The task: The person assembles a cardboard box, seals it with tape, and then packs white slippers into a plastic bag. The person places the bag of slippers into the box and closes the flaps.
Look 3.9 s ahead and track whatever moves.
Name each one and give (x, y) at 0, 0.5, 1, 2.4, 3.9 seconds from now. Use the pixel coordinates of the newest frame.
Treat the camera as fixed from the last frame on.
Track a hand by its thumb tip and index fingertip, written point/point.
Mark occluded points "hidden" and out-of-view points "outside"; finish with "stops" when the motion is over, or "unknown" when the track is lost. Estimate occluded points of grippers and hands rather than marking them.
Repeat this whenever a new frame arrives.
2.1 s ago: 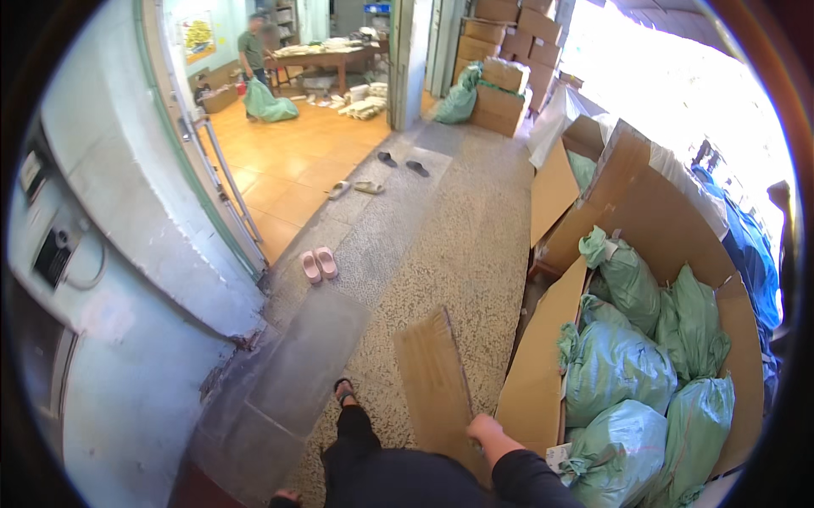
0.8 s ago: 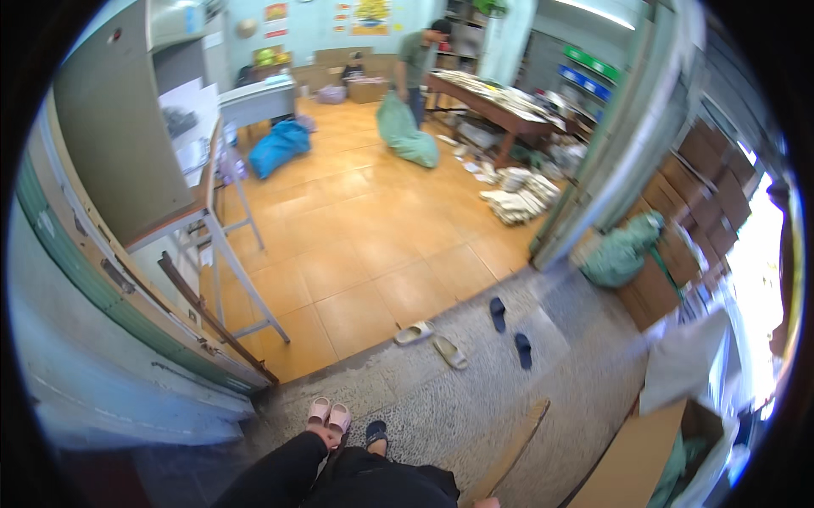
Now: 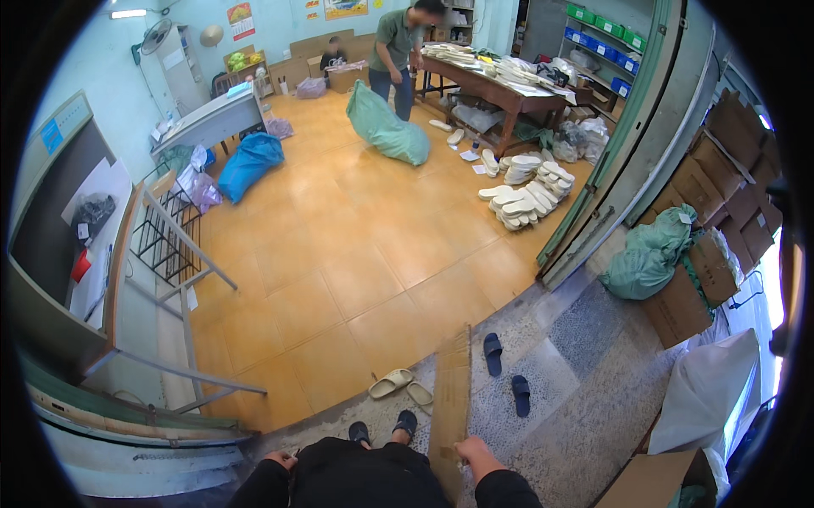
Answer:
brown cardboard box: (450, 406) (455, 396) (445, 395) (402, 240) (370, 214)
left hand: (297, 460)/(290, 459) (348, 393)/(343, 391) (300, 335)/(299, 333) (281, 263)/(278, 268) (361, 224)/(360, 231)
right hand: (455, 444)/(465, 451) (456, 446)/(466, 454) (405, 439)/(407, 441) (391, 278)/(394, 282) (345, 238)/(365, 251)

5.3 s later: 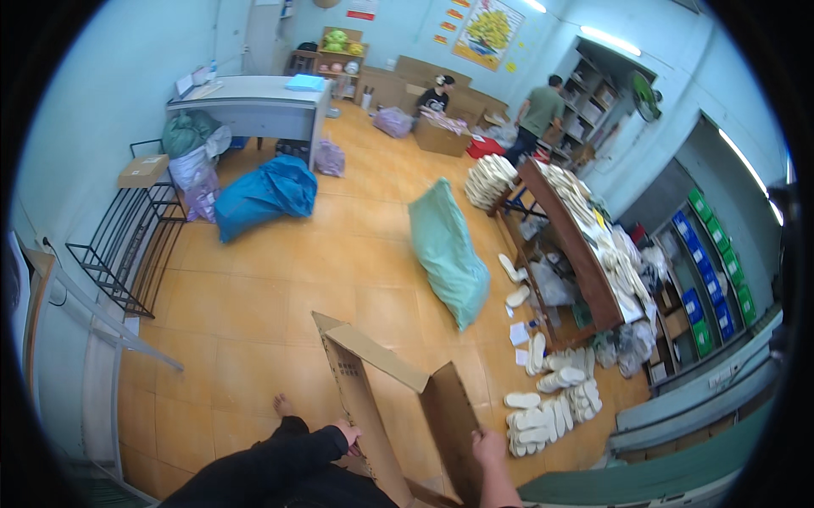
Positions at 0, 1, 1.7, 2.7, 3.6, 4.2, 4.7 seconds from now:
brown cardboard box: (404, 413) (279, 159) (236, 259) (241, 288) (248, 307) (244, 311) (216, 292)
left hand: (361, 431)/(359, 439) (195, 153)/(191, 161) (193, 214)/(194, 218) (194, 297)/(179, 302) (268, 367)/(244, 368) (263, 324)/(253, 345) (166, 286)/(148, 275)
right hand: (474, 434)/(478, 433) (363, 117)/(365, 123) (293, 243)/(290, 248) (269, 227)/(262, 214) (274, 252)/(274, 240) (293, 237)/(287, 230) (273, 259)/(265, 251)

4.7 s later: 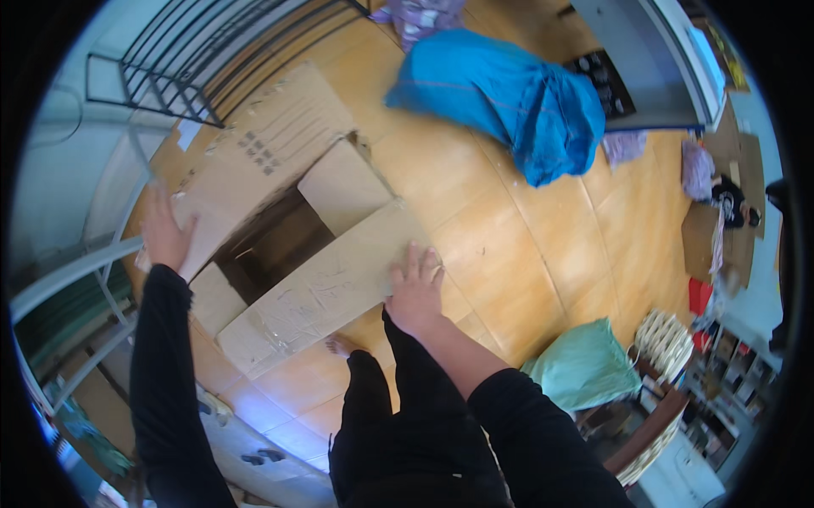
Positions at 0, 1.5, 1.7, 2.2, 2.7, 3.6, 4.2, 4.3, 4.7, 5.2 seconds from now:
brown cardboard box: (286, 229) (287, 272) (287, 272) (287, 272) (287, 272) (271, 280) (332, 278) (328, 275) (303, 248) (272, 265)
left hand: (188, 213)/(160, 184) (339, 424)/(327, 404) (312, 436)/(300, 425) (273, 437)/(281, 437) (232, 367)/(238, 359) (230, 327)/(236, 311) (206, 329)/(219, 324) (200, 326)/(211, 330) (174, 333)/(188, 344) (171, 337)/(182, 353)
right hand: (391, 298)/(397, 264) (427, 328)/(433, 326) (357, 360)/(366, 353) (311, 413)/(317, 395) (399, 355)/(412, 347) (284, 369)/(280, 329) (356, 266)/(352, 254) (419, 215)/(418, 207) (362, 199)/(360, 211) (413, 173)/(409, 185)

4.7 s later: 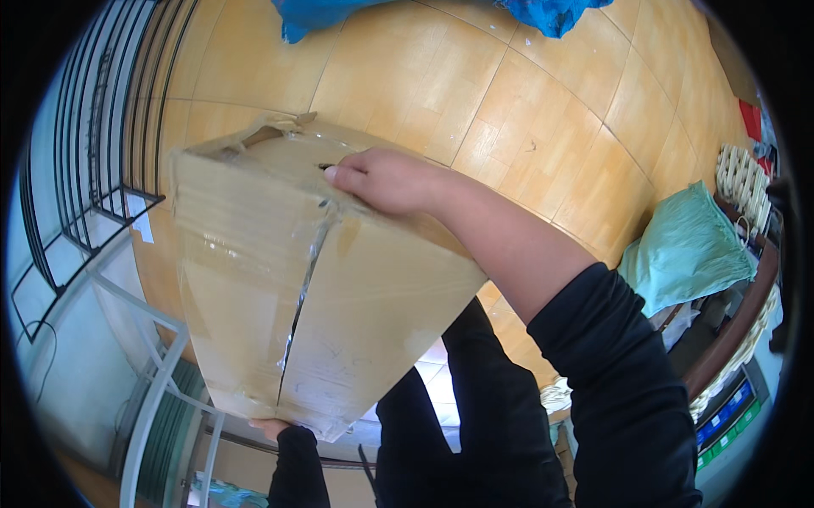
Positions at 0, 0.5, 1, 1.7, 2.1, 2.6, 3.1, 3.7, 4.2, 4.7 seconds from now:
brown cardboard box: (312, 267) (304, 280) (317, 281) (357, 278) (260, 425) outside (241, 483) (246, 496) stops
left hand: (247, 418)/(268, 411) (247, 422)/(268, 422) (249, 423)/(270, 421) (257, 413)/(268, 396) (268, 405)/(279, 383) (303, 469)/(315, 452) (277, 452)/(290, 440) (287, 436)/(285, 430) (301, 456)/(299, 449) (323, 488)/(325, 480)
right hand: (332, 176)/(347, 187) (386, 88)/(394, 111) (339, 175)/(336, 163) (392, 106)/(397, 95) (373, 206)/(383, 182) (253, 406)/(264, 391) (216, 377)/(227, 364) (345, 463)/(364, 447) outside unknown

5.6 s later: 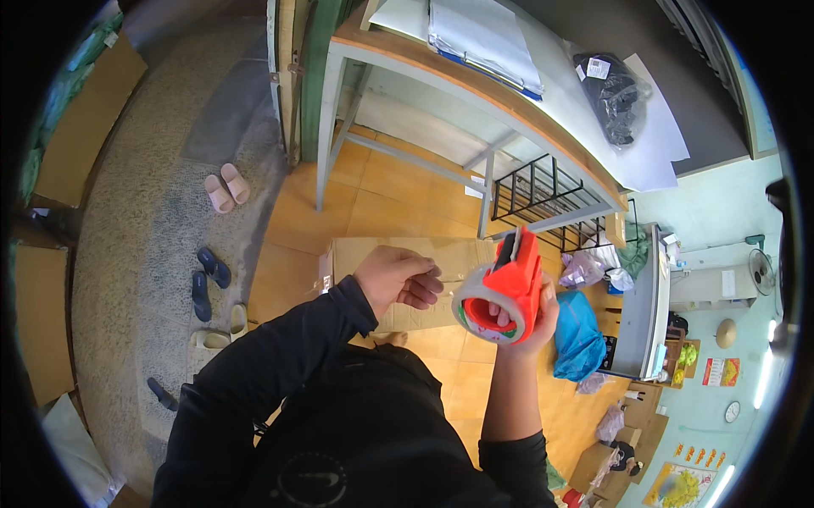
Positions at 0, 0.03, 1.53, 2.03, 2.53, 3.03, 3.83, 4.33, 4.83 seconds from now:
brown cardboard box: (439, 267) (439, 267) (439, 267) (450, 281) (451, 291) (427, 279) (405, 273) (388, 266) (395, 264)
red tape dispenser: (501, 292) (499, 294) (429, 311) (415, 359) (395, 343) (392, 333) (419, 336) (409, 276) (393, 281)
left hand: (425, 248)/(436, 274) (426, 251)/(433, 271) (423, 217)/(416, 215) (418, 239)/(398, 243) (422, 294)/(431, 267) (411, 326)/(405, 317) (401, 324)/(403, 327) (317, 271)/(313, 275) (325, 257)/(318, 275)
right hand: (552, 290)/(524, 277) (548, 294)/(521, 278) (427, 326)/(439, 310) (409, 371)/(419, 357) (398, 350)/(404, 334) (398, 341)/(403, 329) (429, 340)/(424, 328) (404, 275)/(402, 258) (398, 281)/(396, 263)

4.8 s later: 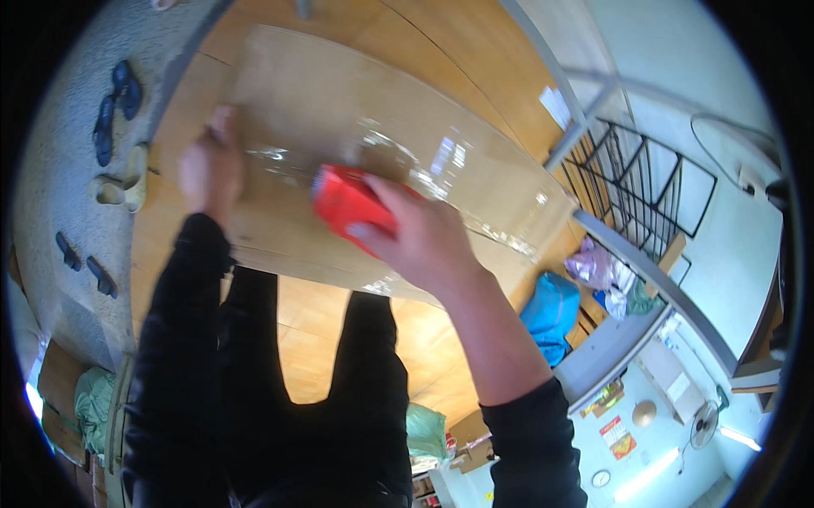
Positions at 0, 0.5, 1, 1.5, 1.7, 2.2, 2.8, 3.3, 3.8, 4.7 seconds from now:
brown cardboard box: (382, 159) (335, 199) (460, 235) (439, 219) (427, 217) (379, 183) (386, 176) (430, 235) (393, 269) (375, 367)
red tape dispenser: (354, 207) (538, 274) (453, 273) (455, 253) (432, 242) (444, 251) (413, 360) (397, 393) (401, 423) (378, 474)
left hand: (229, 110)/(219, 138) (114, 115)/(117, 132) (460, 288)/(452, 221) (409, 305)/(431, 268) (411, 304)/(424, 272) (382, 271)/(380, 242) (389, 245)/(376, 234) (425, 334)/(371, 298) (346, 347)/(311, 336) (369, 440)/(369, 431)
right hand: (359, 231)/(373, 181) (549, 287)/(548, 259) (458, 286)/(457, 257) (454, 261)/(453, 240) (438, 254)/(435, 234) (427, 235)/(422, 235) (415, 352)/(419, 358) (407, 387)/(405, 388) (411, 423)/(410, 413) (383, 495)/(408, 446)

